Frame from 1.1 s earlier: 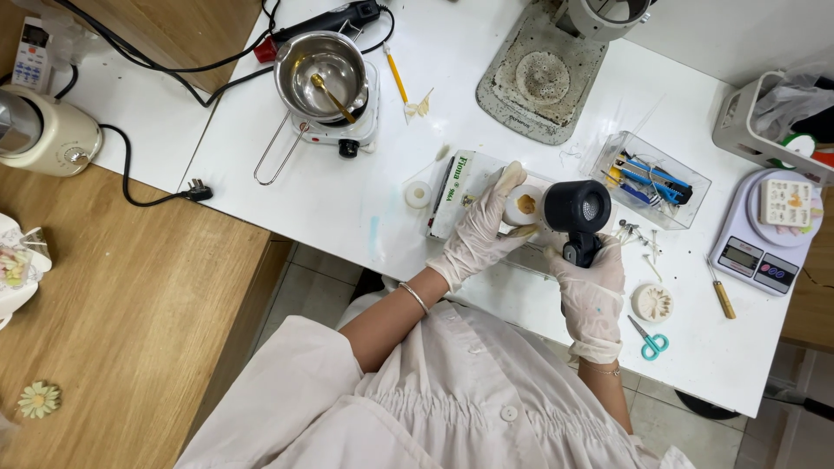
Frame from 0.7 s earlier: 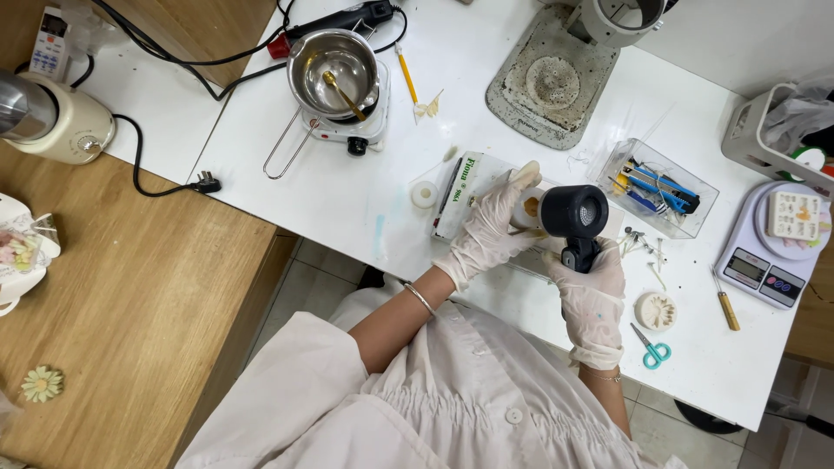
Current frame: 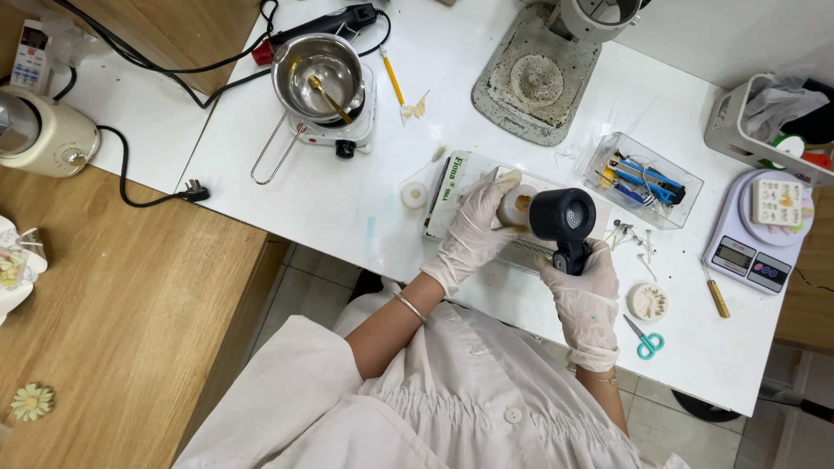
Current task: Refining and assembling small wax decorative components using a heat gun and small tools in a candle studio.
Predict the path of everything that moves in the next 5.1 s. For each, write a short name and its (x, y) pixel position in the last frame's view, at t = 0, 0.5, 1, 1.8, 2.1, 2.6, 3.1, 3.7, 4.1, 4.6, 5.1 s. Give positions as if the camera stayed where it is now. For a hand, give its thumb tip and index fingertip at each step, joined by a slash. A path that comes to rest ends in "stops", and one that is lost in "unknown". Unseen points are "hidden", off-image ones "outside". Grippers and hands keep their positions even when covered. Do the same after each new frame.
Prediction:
left hand: (524, 232)/(518, 179) (512, 241)/(529, 160) (524, 238)/(523, 184) (519, 242)/(536, 180) (520, 243)/(530, 187) (531, 245)/(524, 177) (519, 242)/(530, 187) (532, 238)/(522, 167) (526, 236)/(531, 181) (535, 240)/(526, 178) (532, 243)/(533, 183)

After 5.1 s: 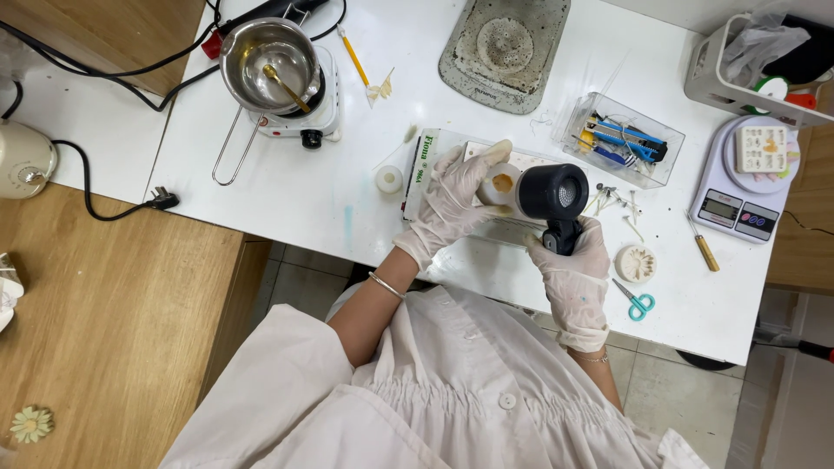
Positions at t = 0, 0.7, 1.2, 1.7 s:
left hand: (511, 217)/(507, 154) (501, 218)/(508, 143) (503, 213)/(496, 151) (493, 219)/(513, 140)

